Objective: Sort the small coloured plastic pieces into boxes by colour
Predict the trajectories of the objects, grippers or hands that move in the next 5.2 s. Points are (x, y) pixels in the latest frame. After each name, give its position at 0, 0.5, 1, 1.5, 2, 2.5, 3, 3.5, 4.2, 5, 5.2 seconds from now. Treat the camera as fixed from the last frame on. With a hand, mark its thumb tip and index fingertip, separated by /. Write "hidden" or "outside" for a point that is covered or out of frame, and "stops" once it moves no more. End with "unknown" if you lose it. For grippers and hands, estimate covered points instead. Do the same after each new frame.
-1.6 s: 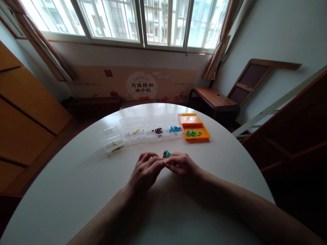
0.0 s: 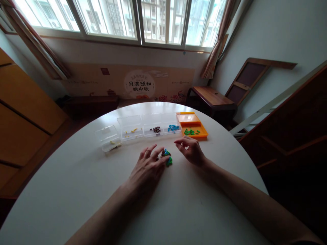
small blue plastic piece: hidden hidden (166, 165) (165, 162) (172, 139) hidden hidden hidden hidden hidden hidden
small blue plastic piece: hidden hidden hidden hidden hidden hidden hidden (164, 162) (167, 152) hidden hidden
left hand: (164, 165)/(171, 159) (164, 164)/(171, 160) (162, 163)/(164, 163) (161, 161)/(163, 162) (162, 163)/(162, 164) (161, 165)/(164, 164) (162, 165)/(163, 168) (163, 162)/(165, 163) (163, 162)/(160, 165) (162, 164)/(168, 158) (164, 166)/(170, 163)
right hand: (177, 145)/(174, 144) (177, 147)/(174, 146) (172, 154)/(169, 155) (166, 163)/(164, 165) (173, 139)/(171, 140) (177, 135)/(176, 134) (174, 151)/(171, 152) (165, 164)/(164, 164) (170, 152)/(168, 154) (178, 135)/(175, 134) (179, 141)/(177, 141)

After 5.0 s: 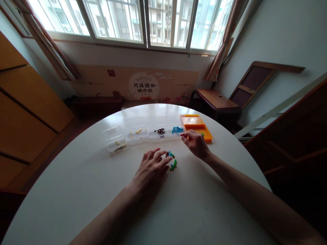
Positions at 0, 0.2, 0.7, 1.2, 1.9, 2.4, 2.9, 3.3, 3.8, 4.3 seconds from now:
small blue plastic piece: hidden hidden hidden (168, 163) (180, 126) hidden hidden hidden hidden hidden
left hand: (167, 166)/(173, 160) (169, 168)/(175, 165) (166, 165)/(168, 167) (167, 164)/(167, 165) (166, 164)/(164, 166) (166, 164)/(166, 163) (166, 165)/(167, 163) (166, 166)/(169, 166) (166, 163)/(169, 162) (167, 163)/(166, 161)
right hand: (183, 137)/(180, 136) (184, 143)/(181, 143) (174, 159)/(171, 160) (169, 166)/(168, 167) (180, 128)/(179, 127) (176, 152)/(170, 151) (172, 165)/(167, 166) (173, 160)/(170, 161) (170, 163)/(167, 164) (170, 160)/(169, 161)

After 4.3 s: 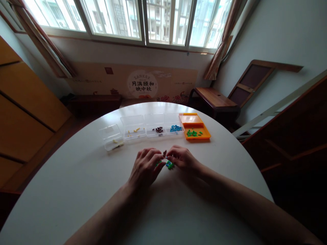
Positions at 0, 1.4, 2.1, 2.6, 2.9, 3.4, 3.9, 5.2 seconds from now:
small blue plastic piece: hidden hidden hidden (166, 159) (174, 130) hidden hidden hidden
left hand: (164, 162)/(164, 160) (165, 167)/(168, 167) (164, 160)/(162, 161) (164, 161)/(163, 161) (165, 165)/(165, 162) (156, 169)/(168, 162) (164, 167)/(168, 169) (160, 160)/(159, 162)
right hand: (168, 158)/(166, 159) (174, 151)/(170, 150) (166, 166)/(165, 163) (167, 159)/(167, 160) (175, 132)/(174, 132) (177, 141)/(176, 139) (174, 151)/(171, 149) (174, 141)/(171, 143)

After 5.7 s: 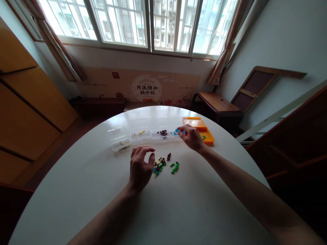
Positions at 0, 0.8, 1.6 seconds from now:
small blue plastic piece: (154, 169) (155, 168) (163, 163)
left hand: (152, 153)/(154, 152) (153, 171)/(156, 171) (160, 162)/(162, 164)
right hand: (179, 132)/(177, 129) (175, 156)/(171, 156) (166, 164)/(165, 166)

